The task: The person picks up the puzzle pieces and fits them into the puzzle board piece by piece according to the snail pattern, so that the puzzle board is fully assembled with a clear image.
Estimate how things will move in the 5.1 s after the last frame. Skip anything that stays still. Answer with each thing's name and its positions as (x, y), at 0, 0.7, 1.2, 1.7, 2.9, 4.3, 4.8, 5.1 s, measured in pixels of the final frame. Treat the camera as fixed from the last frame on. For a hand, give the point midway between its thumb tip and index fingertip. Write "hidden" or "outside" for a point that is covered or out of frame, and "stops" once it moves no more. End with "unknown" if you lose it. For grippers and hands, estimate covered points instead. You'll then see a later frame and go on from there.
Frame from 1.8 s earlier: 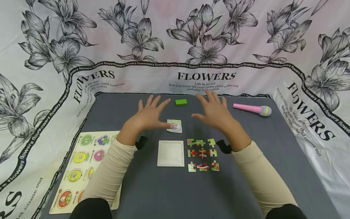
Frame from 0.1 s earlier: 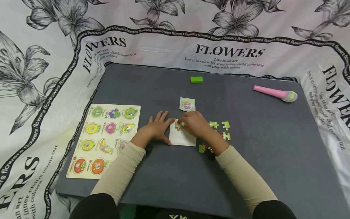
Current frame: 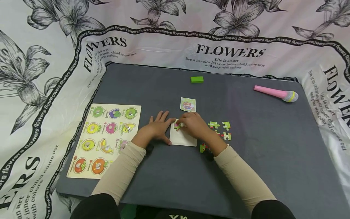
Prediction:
green edge puzzle piece: (214, 125) (214, 125) (214, 125) (214, 125) (185, 125) stops
right hand: (181, 127) (181, 126) (209, 123) (217, 126) (186, 126) (224, 124) (229, 125) (229, 125)

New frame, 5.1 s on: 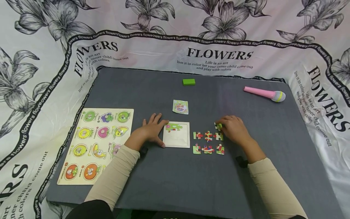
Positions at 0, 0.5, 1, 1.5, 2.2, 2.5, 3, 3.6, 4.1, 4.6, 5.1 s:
light green corner puzzle piece: (219, 127) (202, 126) (185, 128) stops
green and red edge puzzle piece: (198, 136) (198, 136) hidden hidden hidden hidden (198, 135) (195, 132) (174, 134) (170, 133) (169, 133)
right hand: (221, 125) (204, 126) (188, 128) (187, 128) (187, 128) (191, 129) (199, 135) (197, 133) (178, 134) (174, 135) (172, 135)

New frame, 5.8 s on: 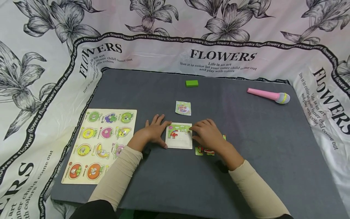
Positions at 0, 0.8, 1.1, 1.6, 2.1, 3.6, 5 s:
red center puzzle piece: (211, 137) (211, 138) (209, 137) (187, 135) (179, 135) stops
pale green edge puzzle piece with red tab: (224, 137) (224, 137) (224, 137) (224, 137) (224, 137) hidden (199, 135)
right hand: (194, 134) (213, 138) (211, 137) (191, 136) (182, 136) (211, 136) (201, 136)

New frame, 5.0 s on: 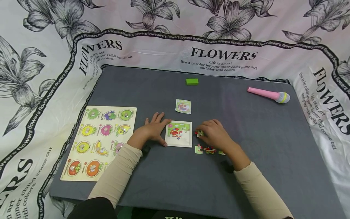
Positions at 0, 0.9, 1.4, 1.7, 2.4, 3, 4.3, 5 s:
pale green edge puzzle piece with red tab: (199, 133) (186, 134) stops
pale green corner puzzle piece with red tip: (199, 149) (199, 149) (199, 149) (198, 149) (198, 149) (184, 140) (171, 140) (171, 140)
right hand: (201, 134) (186, 135) (195, 139) (199, 147) (200, 148) (187, 140) (174, 141) (194, 142)

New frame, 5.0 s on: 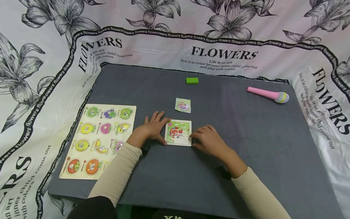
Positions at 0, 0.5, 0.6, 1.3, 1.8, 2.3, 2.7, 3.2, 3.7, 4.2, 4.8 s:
red and blue striped puzzle piece: hidden (209, 148) (209, 149) (200, 142) (181, 139) (178, 139) stops
right hand: (194, 141) (209, 146) (210, 147) (202, 143) (184, 140) (181, 141) (182, 141) (204, 143) (220, 148) (217, 146) unknown

